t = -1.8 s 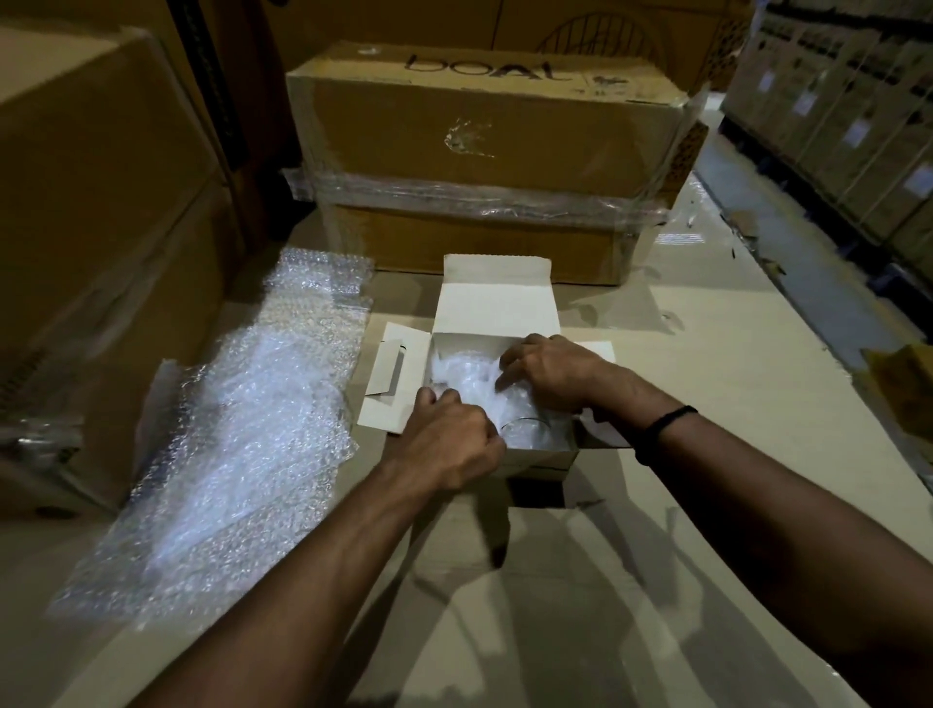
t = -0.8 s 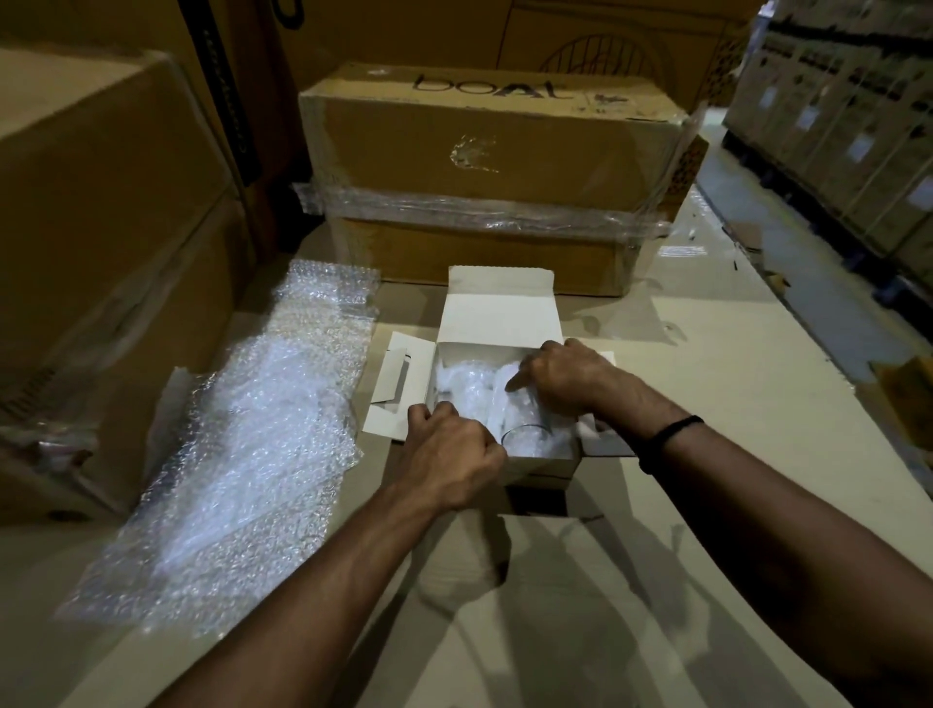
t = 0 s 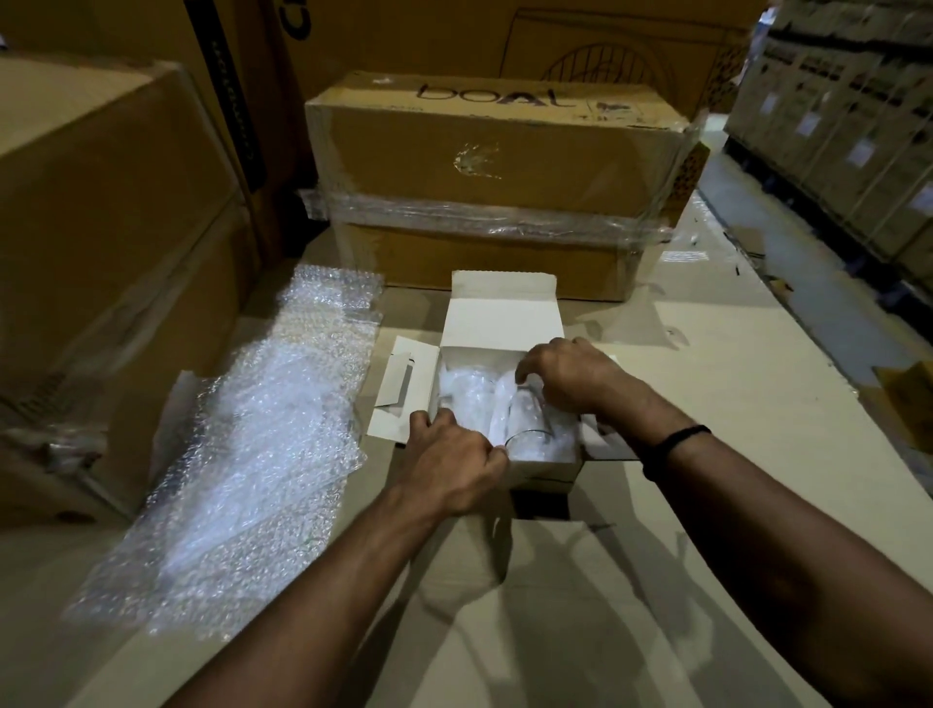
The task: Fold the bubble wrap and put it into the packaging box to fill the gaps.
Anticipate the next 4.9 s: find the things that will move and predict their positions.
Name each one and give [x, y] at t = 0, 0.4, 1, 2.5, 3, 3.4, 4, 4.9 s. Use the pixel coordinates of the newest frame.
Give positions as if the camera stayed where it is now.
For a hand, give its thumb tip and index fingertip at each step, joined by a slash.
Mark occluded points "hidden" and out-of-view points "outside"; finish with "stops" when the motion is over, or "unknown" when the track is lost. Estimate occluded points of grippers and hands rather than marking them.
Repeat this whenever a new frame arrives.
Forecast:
clear bubble wrap sheet: [262, 464] [262, 464] [262, 464] [248, 488] [229, 521] [301, 578] [509, 638] [475, 647]
left hand: [499, 438]/[474, 476] [511, 441]/[493, 460] [514, 435]/[476, 473] [293, 490]/[285, 477] [293, 525]/[293, 509] [287, 581]/[299, 548] [486, 653]/[486, 571] [442, 577]/[447, 542]
right hand: [546, 377]/[515, 377] [532, 379]/[506, 374] [516, 414]/[491, 417] [379, 529]/[379, 498] [366, 472]/[362, 491] [402, 495]/[375, 480] [587, 573]/[634, 534] [457, 616]/[468, 572]

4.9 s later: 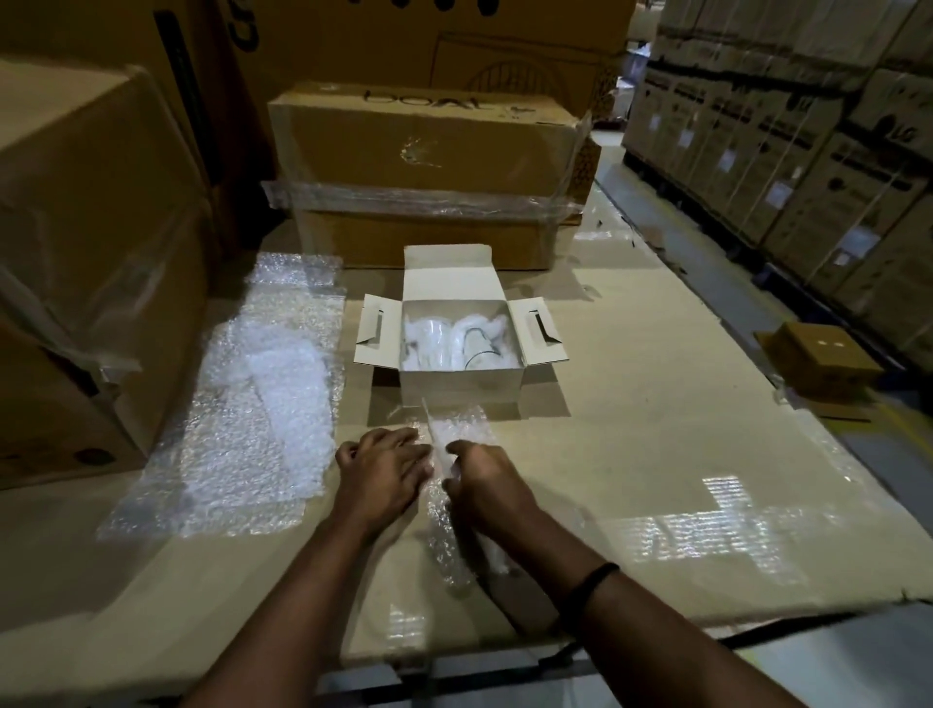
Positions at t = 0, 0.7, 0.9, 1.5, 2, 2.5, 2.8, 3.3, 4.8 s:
clear bubble wrap sheet: [461, 489] [466, 492] [466, 493] [455, 472] [462, 477] [483, 389] [497, 320] [506, 321] [504, 335]
left hand: [428, 461]/[428, 445] [427, 464]/[430, 446] [431, 468]/[431, 442] [431, 476]/[436, 467] [439, 495]/[444, 446] [428, 397]/[437, 377] [464, 372]/[481, 354] [513, 360]/[512, 362] [536, 358]/[506, 372]
right hand: [444, 480]/[448, 454] [491, 474]/[528, 447] [496, 495]/[520, 480] [469, 502]/[489, 490] [501, 510]/[505, 463] [528, 403]/[519, 384] [528, 297]/[520, 291] [514, 303]/[494, 306] [519, 331]/[502, 346]

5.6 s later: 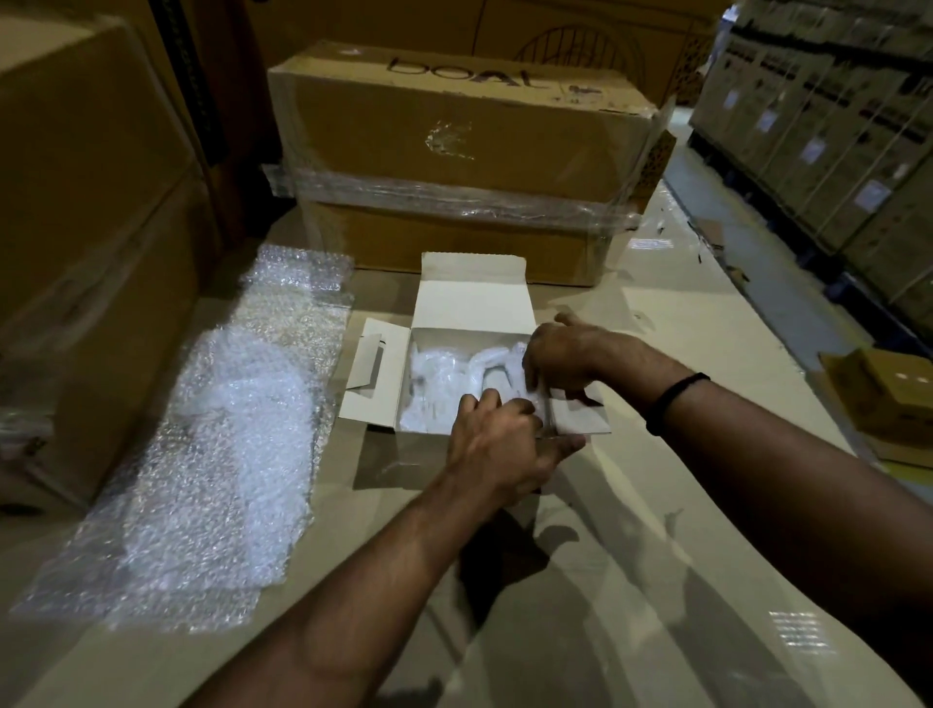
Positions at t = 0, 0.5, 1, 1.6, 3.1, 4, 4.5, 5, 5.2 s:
clear bubble wrap sheet: [265, 435] [265, 435] [265, 435] [265, 435] [251, 432] [423, 512] [470, 507] [474, 530] [463, 548]
left hand: [584, 432]/[535, 434] [580, 436]/[545, 446] [559, 427]/[513, 456] [533, 449]/[492, 438] [255, 469]/[242, 471] [345, 520]/[344, 517] [376, 495]/[368, 504] [346, 475]/[347, 492] [338, 491]/[337, 503]
right hand: [557, 376]/[528, 383] [541, 372]/[526, 374] [541, 376]/[522, 382] [533, 409]/[522, 387] [334, 543]/[359, 485] [453, 525]/[434, 535] [498, 539]/[500, 500] [570, 475]/[557, 477] [572, 563]/[560, 504]

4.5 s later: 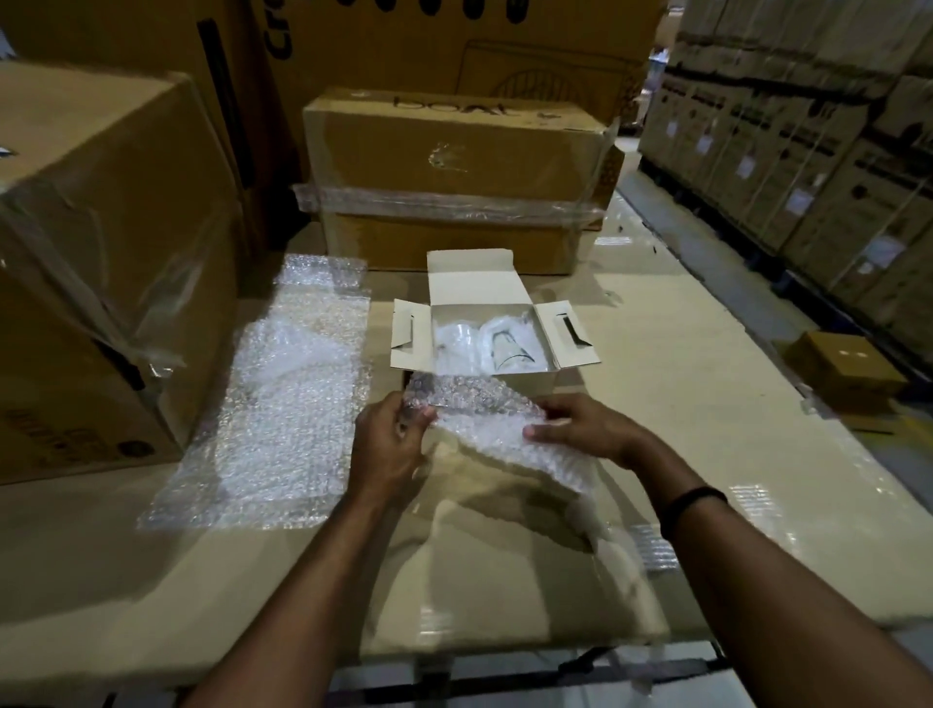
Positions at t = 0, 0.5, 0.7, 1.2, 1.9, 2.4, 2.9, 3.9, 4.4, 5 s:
clear bubble wrap sheet: [496, 423] [506, 444] [496, 465] [475, 484] [510, 497] [537, 488] [549, 491] [495, 474] [497, 483] [497, 462]
left hand: [428, 404]/[424, 411] [400, 400]/[402, 412] [392, 417]/[392, 426] [408, 474]/[390, 429] [429, 498]/[467, 448] [453, 484]/[471, 465] [498, 489]/[490, 470] [423, 461]/[439, 457] [462, 499]/[471, 489] [426, 475]/[446, 460]
right hand: [522, 431]/[518, 414] [570, 377]/[561, 386] [578, 450]/[563, 418] [524, 491]/[524, 434] [451, 387]/[478, 390] [556, 411]/[553, 387] [592, 447]/[590, 430] [554, 468]/[536, 448] [525, 507]/[514, 456] [546, 447]/[535, 439]

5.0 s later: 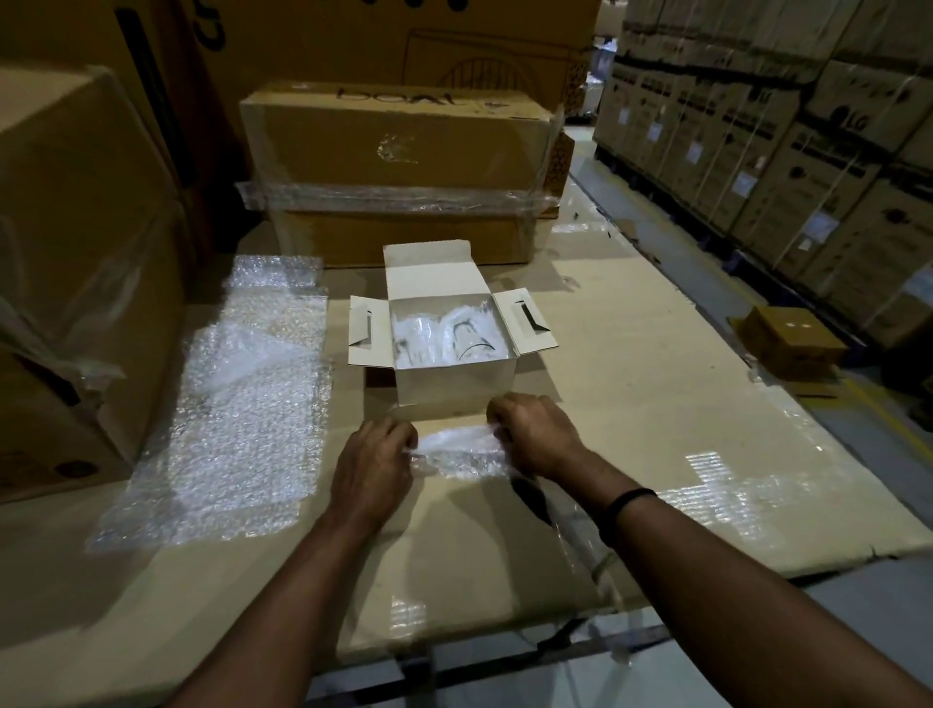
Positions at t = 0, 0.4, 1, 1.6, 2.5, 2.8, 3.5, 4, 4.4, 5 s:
clear bubble wrap sheet: [461, 451] [453, 458] [438, 462] [420, 336] [406, 327] [406, 331] [406, 330] [405, 327] [405, 334] [403, 340]
left hand: [391, 470]/[410, 453] [408, 462]/[412, 454] [410, 462]/[413, 434] [398, 394]/[404, 383] [437, 344]/[407, 373] [439, 343]/[408, 367] [446, 345]/[410, 379] [450, 336]/[418, 358] [455, 348]/[421, 368] [298, 448]/[287, 442]
right hand: [509, 432]/[498, 425] [500, 458]/[506, 464] [487, 470]/[477, 456] [447, 316]/[454, 305] [405, 306]/[400, 307] [427, 297]/[395, 313] [423, 294]/[401, 312] [401, 313]/[402, 319] [396, 322]/[400, 321] [375, 289]/[362, 279]

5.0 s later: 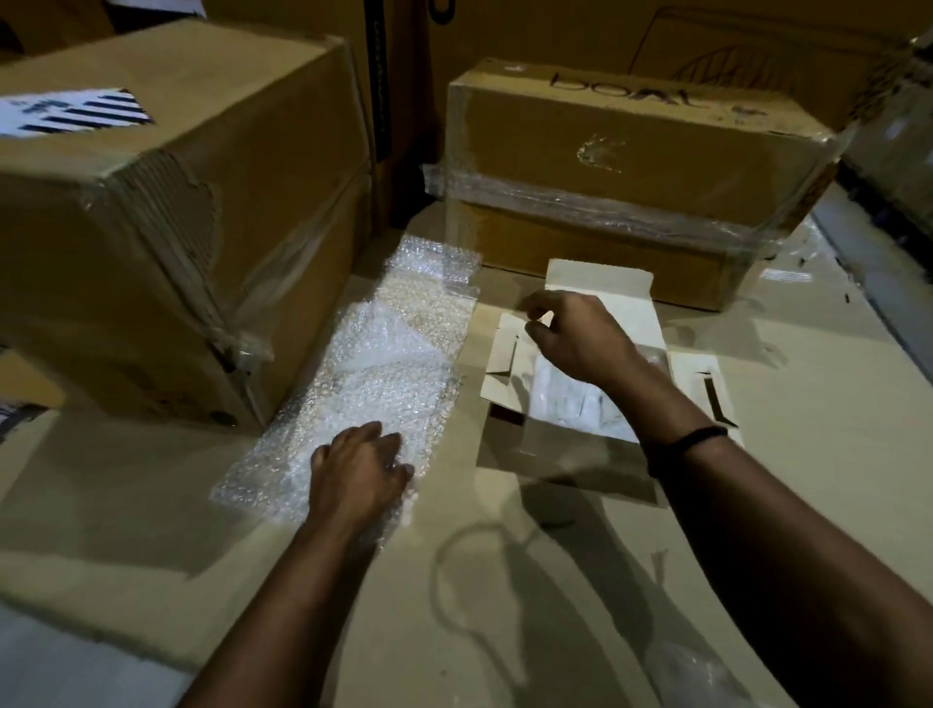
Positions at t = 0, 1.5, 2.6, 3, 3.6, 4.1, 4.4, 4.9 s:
clear bubble wrap sheet: [372, 409] [416, 483] [586, 528] [563, 533] [565, 541] [563, 556] [626, 561] [660, 594]
left hand: [404, 465]/[396, 451] [350, 454]/[334, 380] [462, 428]/[468, 416] [441, 461]/[427, 400] [470, 493]/[489, 440] [464, 486]/[469, 468] [533, 587]/[526, 479] [556, 563]/[589, 521]
right hand: [531, 322]/[520, 305] [544, 520]/[508, 516] [687, 496]/[665, 484] [614, 553]/[619, 500] [610, 515]/[613, 468] [550, 485]/[545, 489] [682, 478]/[632, 495] [716, 535]/[716, 499]

